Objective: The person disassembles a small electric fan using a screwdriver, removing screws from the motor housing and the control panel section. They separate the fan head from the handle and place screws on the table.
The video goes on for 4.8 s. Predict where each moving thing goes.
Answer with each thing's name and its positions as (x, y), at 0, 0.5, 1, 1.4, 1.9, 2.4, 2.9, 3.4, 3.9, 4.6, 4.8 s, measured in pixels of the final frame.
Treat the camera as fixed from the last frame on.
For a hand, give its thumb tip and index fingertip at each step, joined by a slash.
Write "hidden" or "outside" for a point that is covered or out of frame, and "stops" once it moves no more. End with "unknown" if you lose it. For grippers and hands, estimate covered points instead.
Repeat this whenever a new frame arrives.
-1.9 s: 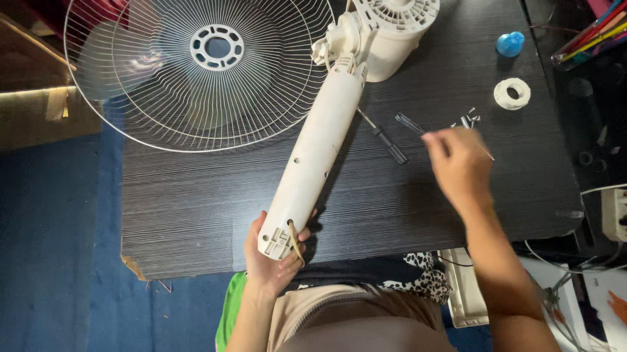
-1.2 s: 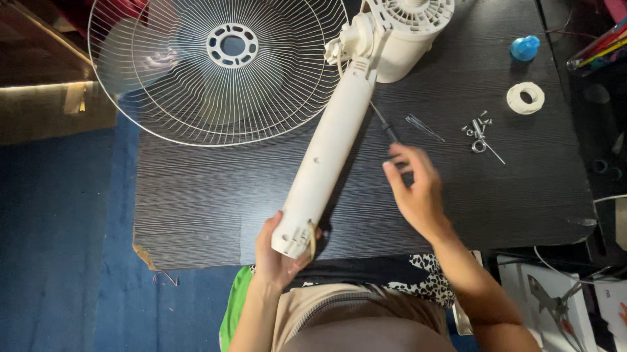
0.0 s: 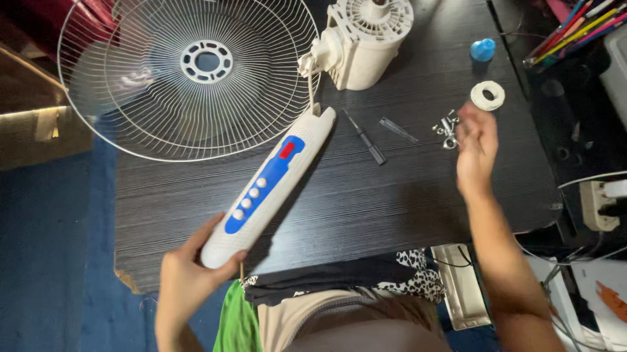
white fan handle with blue control panel: (268, 188) (258, 181) (256, 182) (189, 223) stops
white fan motor housing: (367, 41) (367, 41) (367, 41) (367, 41) (367, 41) (366, 45) (358, 70) (344, 124) (352, 191) (359, 206) (360, 218)
black-handled screwdriver: (365, 139) (365, 139) (365, 139) (365, 139) (365, 139) (383, 125) (386, 137) (401, 141) (383, 147) (376, 159) (376, 159)
left hand: (241, 257)/(218, 217) (206, 238)/(190, 215) (202, 227)/(188, 199) (318, 189)/(314, 147) (383, 79)/outside (382, 67)/(339, 13) (370, 94)/(330, 35) (353, 167)/(315, 99) (352, 244)/(327, 159) (322, 238)/(308, 162) (311, 208)/(308, 181)
right hand: (466, 128)/(468, 107) (448, 123)/(450, 83) (443, 118)/(449, 83) (361, 165)/(370, 140) (372, 154)/(379, 139) (380, 147)/(392, 144) (391, 152)/(403, 145) (414, 149)/(416, 143) (392, 160)/(397, 152) (398, 182)/(404, 162) (398, 193)/(405, 168)

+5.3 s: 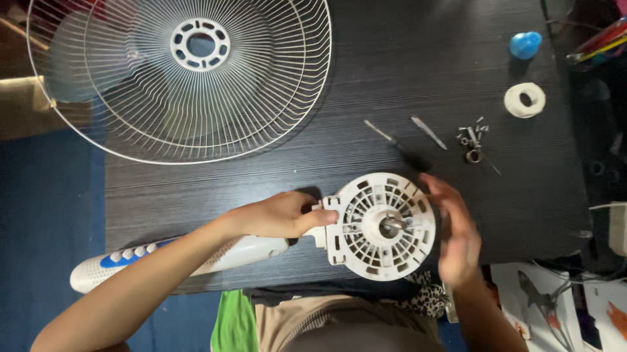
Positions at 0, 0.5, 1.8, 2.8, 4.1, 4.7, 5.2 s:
white fan motor housing: (382, 226) (382, 232) (377, 235) (386, 228) (381, 240) (383, 227) (381, 226)
black-handled screwdriver: (400, 148) (400, 148) (400, 148) (400, 148) (400, 148) (397, 144) (463, 219)
left hand: (332, 214)/(308, 227) (338, 229)/(307, 223) (338, 244)/(318, 236) (345, 233)/(328, 225) (338, 237)/(317, 232) stops
right hand: (455, 233)/(433, 188) (387, 243)/(386, 221) (398, 237)/(389, 228) (482, 119)/(495, 121) (366, 227)/(357, 227) (408, 170)/(439, 158) (465, 231)/(461, 198)

